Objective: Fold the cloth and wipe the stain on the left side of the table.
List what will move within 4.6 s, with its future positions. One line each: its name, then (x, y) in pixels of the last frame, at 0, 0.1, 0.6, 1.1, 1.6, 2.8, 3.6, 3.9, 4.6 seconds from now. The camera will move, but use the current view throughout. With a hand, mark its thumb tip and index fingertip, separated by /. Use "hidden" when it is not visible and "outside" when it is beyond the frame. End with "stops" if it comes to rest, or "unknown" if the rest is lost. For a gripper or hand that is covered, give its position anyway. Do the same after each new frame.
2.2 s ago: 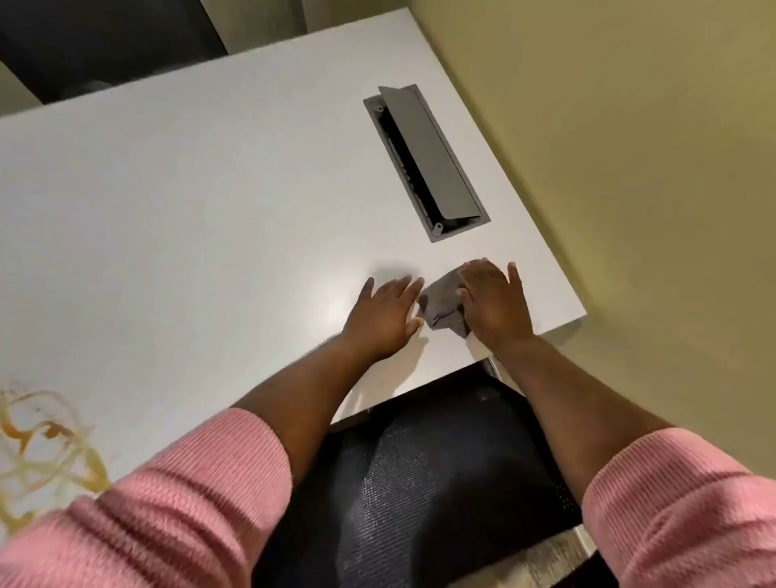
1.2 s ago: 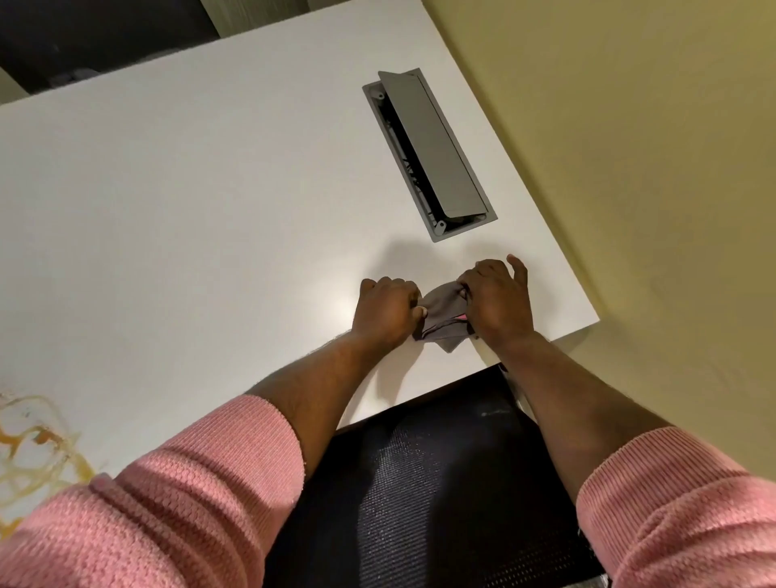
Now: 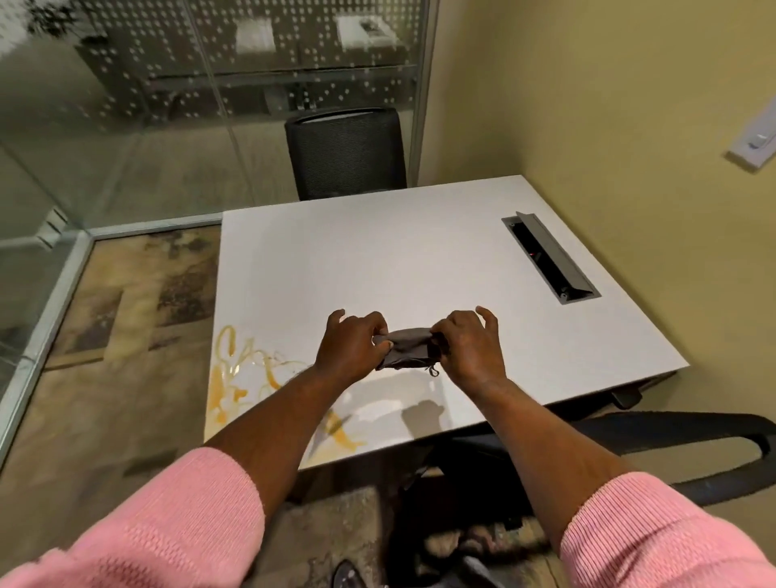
gray cloth with pink trim: (409, 348) (391, 360) (342, 440) (344, 442) (350, 430) (344, 439) (294, 436) (291, 442) (262, 454)
left hand: (387, 340)/(381, 334) (367, 352)/(364, 347) (316, 428)/(319, 422) (318, 429)/(319, 425) (370, 447)/(350, 421) (362, 450)/(348, 424) (316, 435)/(294, 418) (314, 439)/(290, 425) (286, 452)/(262, 439)
right hand: (446, 351)/(438, 337) (427, 361)/(420, 349) (359, 446)/(367, 422) (366, 441)/(365, 423) (387, 402)/(384, 382) (386, 396)/(379, 374) (366, 399)/(362, 375) stops

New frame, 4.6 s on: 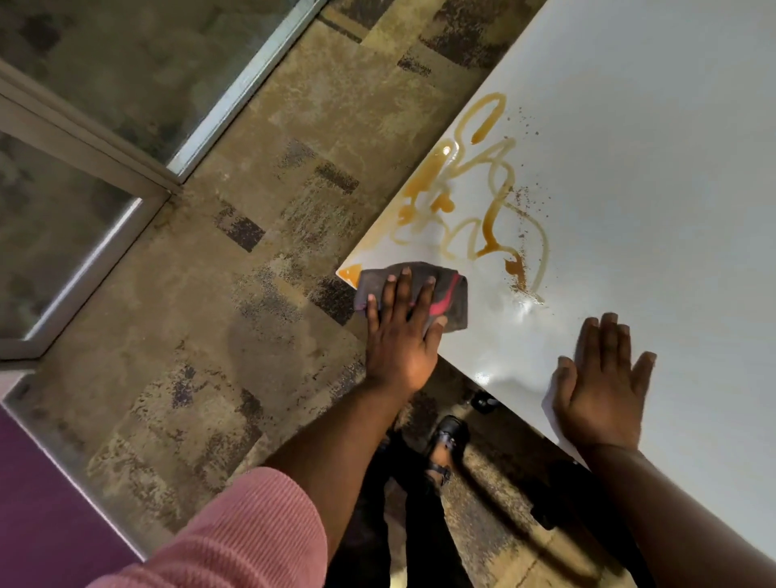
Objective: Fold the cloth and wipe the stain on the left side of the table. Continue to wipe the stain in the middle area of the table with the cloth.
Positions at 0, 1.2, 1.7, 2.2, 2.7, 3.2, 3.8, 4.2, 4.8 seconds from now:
gray cloth with pink trim: (412, 296) (385, 262) (440, 309) (483, 351) (537, 327) (538, 326) (527, 330) (519, 322) (533, 281)
left hand: (435, 321)/(424, 280) (403, 282)/(395, 246) (455, 341)/(461, 296) (496, 386)/(508, 341) (536, 362)/(537, 308) (453, 309)/(418, 266) stops
right hand: (573, 363)/(598, 326) (541, 336)/(574, 303) (544, 335)/(572, 303) (578, 338)/(599, 306) (579, 327)/(600, 288) (497, 325)/(514, 291) (490, 330)/(501, 294) (483, 321)/(496, 284) (501, 284)/(504, 248)

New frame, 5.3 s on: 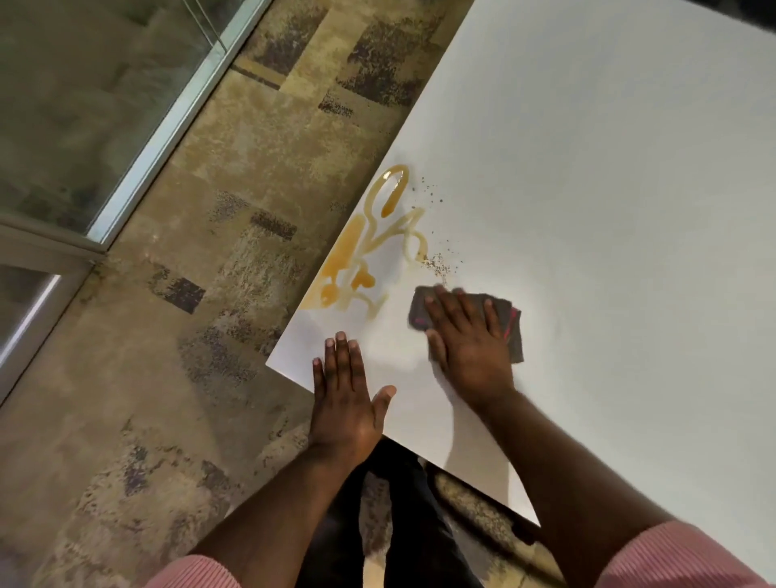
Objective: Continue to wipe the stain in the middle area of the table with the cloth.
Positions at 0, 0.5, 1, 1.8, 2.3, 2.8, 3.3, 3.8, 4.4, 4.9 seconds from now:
gray cloth with pink trim: (467, 324) (435, 330) (387, 312) (340, 306) (334, 326) (337, 312) (350, 293) (363, 262) (363, 275) (380, 283)
left hand: (388, 385)/(348, 344) (379, 382)/(348, 342) (338, 369)/(310, 331) (356, 328)/(339, 285) (360, 340)/(357, 302) (359, 330)/(360, 292) (372, 311)/(372, 274) (382, 280)/(382, 243) (383, 292)/(386, 256) (401, 307)/(404, 269)
right hand: (436, 328)/(434, 294) (404, 338)/(396, 305) (356, 323)/(348, 294) (401, 340)/(413, 300) (407, 350)/(419, 309) (408, 349)/(420, 309) (403, 350)/(421, 308) (404, 350)/(420, 309) (406, 350)/(419, 308) (421, 344)/(429, 306)

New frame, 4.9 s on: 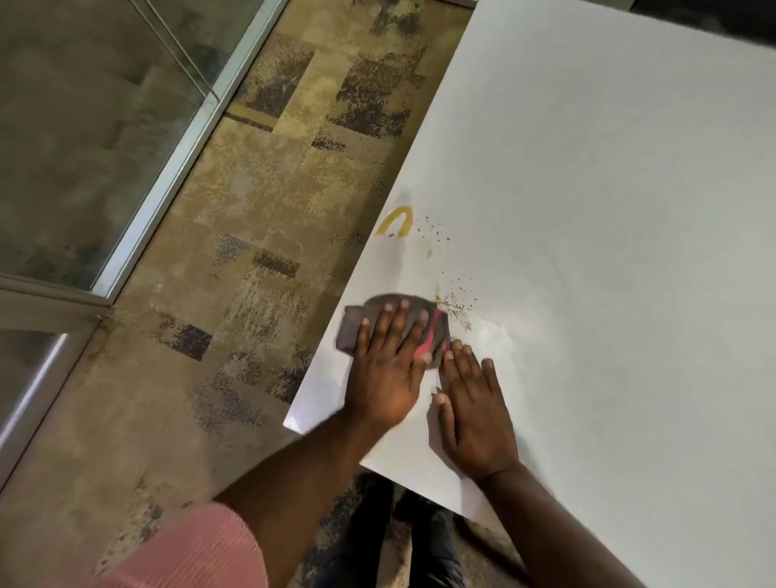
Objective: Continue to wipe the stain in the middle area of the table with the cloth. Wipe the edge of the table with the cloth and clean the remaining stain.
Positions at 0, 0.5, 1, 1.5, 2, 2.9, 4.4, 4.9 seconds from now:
gray cloth with pink trim: (394, 330) (462, 325) (462, 326) (444, 281) (439, 242) (393, 217) (376, 262) (362, 293)
left hand: (419, 353)/(417, 313) (495, 345)/(484, 301) (388, 363)/(362, 321) (389, 364)/(363, 320) (390, 366)/(363, 321) (390, 362)/(363, 319) (371, 261)/(353, 252) (354, 294)/(338, 278)
right hand: (443, 391)/(448, 349) (510, 403)/(525, 363) (417, 329)/(460, 295) (394, 290)/(443, 250) (407, 263)/(431, 216) (362, 240)/(374, 197) (426, 328)/(442, 285) (424, 326)/(440, 283)

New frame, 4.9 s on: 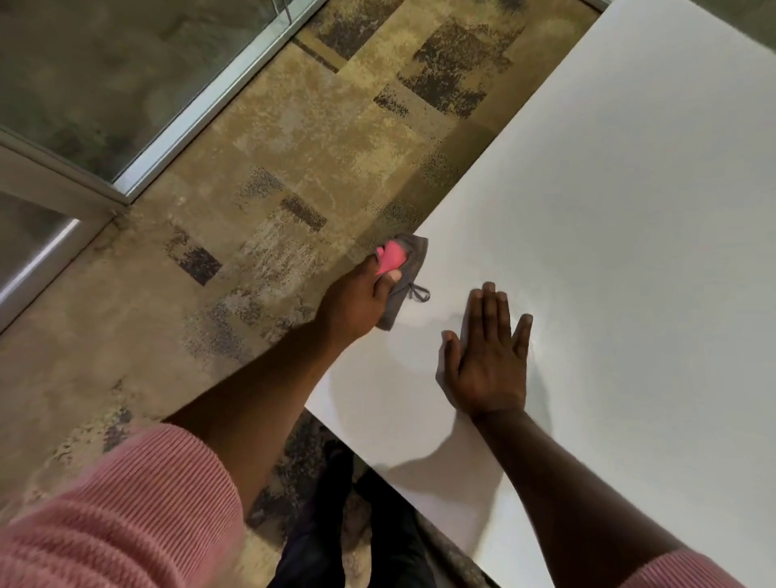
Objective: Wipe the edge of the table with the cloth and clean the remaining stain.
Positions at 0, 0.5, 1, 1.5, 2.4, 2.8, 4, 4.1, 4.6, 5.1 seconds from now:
gray cloth with pink trim: (399, 278) (354, 326) (306, 368) (310, 391) (434, 509) (312, 397) (498, 380) (500, 376) (478, 262) (467, 370)
left hand: (392, 277)/(378, 254) (347, 325)/(334, 311) (297, 369)/(293, 364) (308, 398)/(283, 394) (434, 510)/(408, 492) (314, 403)/(292, 386) (410, 352)/(409, 305) (401, 355)/(401, 305) (399, 353)/(399, 302) (394, 347)/(393, 299)
right hand: (455, 331)/(484, 293) (447, 336)/(483, 297) (371, 405)/(391, 351) (383, 412)/(389, 360) (388, 412)/(389, 361) (391, 410)/(391, 361) (483, 386)/(516, 353) (476, 374)/(512, 343) (446, 261)/(472, 225) (438, 375)/(460, 335)

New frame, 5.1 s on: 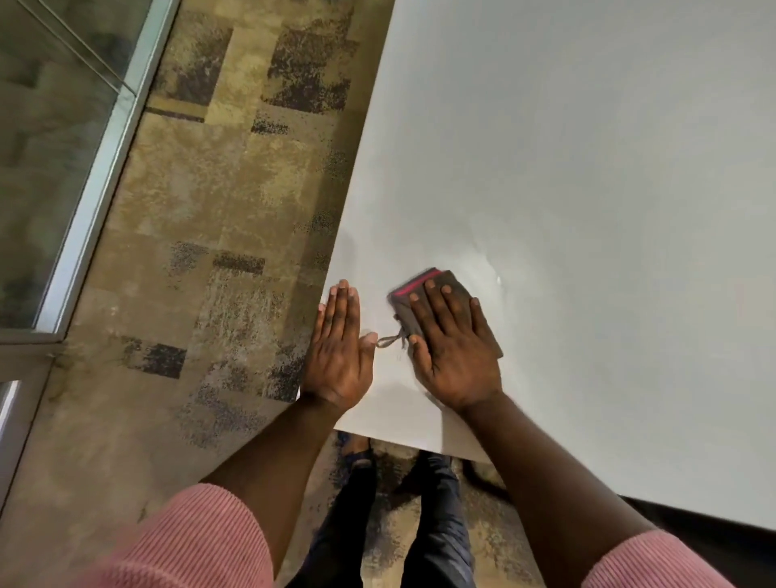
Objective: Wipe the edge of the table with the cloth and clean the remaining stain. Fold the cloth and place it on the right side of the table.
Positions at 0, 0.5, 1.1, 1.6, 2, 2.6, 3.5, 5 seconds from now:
gray cloth with pink trim: (441, 319) (419, 402) (484, 368) (439, 398) (434, 401) (489, 418) outside outside
left hand: (370, 332)/(348, 292) (369, 334)/(350, 293) (377, 337)/(359, 295) (410, 368)/(427, 334) (419, 365)/(433, 338) (459, 382)/(462, 373) outside outside
right hand: (420, 336)/(420, 293) (384, 423)/(391, 377) (454, 384)/(459, 340) (488, 415)/(487, 391) (477, 403)/(470, 391) (551, 444)/(535, 418) outside outside

